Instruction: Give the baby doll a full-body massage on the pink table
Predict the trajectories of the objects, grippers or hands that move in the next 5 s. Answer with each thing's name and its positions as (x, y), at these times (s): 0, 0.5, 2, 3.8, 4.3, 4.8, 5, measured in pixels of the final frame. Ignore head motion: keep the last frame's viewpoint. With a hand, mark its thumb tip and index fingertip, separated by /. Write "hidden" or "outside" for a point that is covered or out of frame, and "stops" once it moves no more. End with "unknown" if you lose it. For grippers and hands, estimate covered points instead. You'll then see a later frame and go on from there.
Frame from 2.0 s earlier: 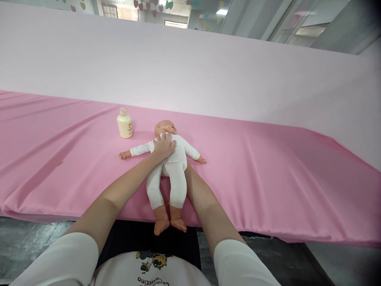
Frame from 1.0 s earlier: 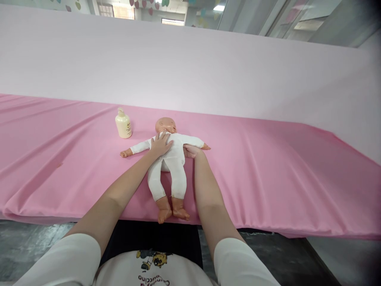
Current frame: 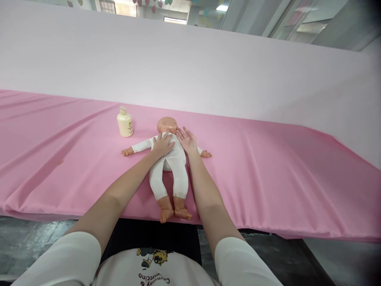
baby doll in white bodysuit: (173, 155) (172, 155) (169, 153) (164, 153) stops
left hand: (174, 143)/(173, 136) (172, 142)/(168, 131) (165, 138)/(157, 131) (173, 121)/(175, 118) (163, 120)/(163, 117) (164, 122)/(161, 117) (164, 121)/(165, 117)
right hand: (186, 131)/(185, 128) (180, 134)/(180, 132) (173, 137)/(173, 132) unknown

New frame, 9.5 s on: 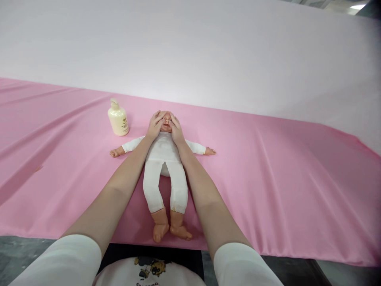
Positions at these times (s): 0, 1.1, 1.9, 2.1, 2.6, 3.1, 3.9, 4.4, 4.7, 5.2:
left hand: (164, 117)/(166, 113) (165, 118)/(164, 111) (164, 118)/(166, 114) (164, 118)/(164, 111) (164, 117)/(166, 114) (161, 116)/(165, 112) (158, 114)/(160, 111) (157, 115)/(159, 113) (167, 121)/(159, 112) (158, 117)/(159, 112)
right hand: (169, 118)/(169, 111) (169, 118)/(171, 112) (169, 119)/(168, 113) (169, 118)/(172, 112) (169, 119)/(173, 112) (172, 117)/(173, 113) (176, 117)/(174, 113) (175, 118)/(174, 115) (170, 120)/(174, 115) (175, 119)/(174, 115)

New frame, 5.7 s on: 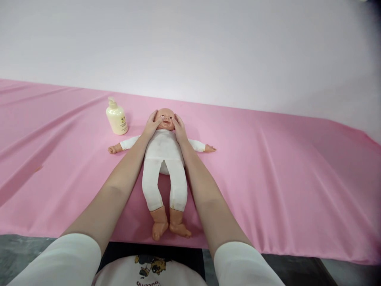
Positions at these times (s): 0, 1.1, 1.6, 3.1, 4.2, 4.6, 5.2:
left hand: (163, 116)/(159, 109) (156, 113)/(158, 110) (155, 113)/(157, 111) (156, 116)/(158, 112) (157, 120)/(158, 111) (164, 123)/(159, 110) (164, 123)/(159, 110)
right hand: (172, 117)/(173, 113) (173, 117)/(173, 113) (174, 118)/(173, 113) (174, 121)/(174, 114) (173, 123)/(174, 114) (168, 123)/(173, 113) (169, 124)/(173, 113)

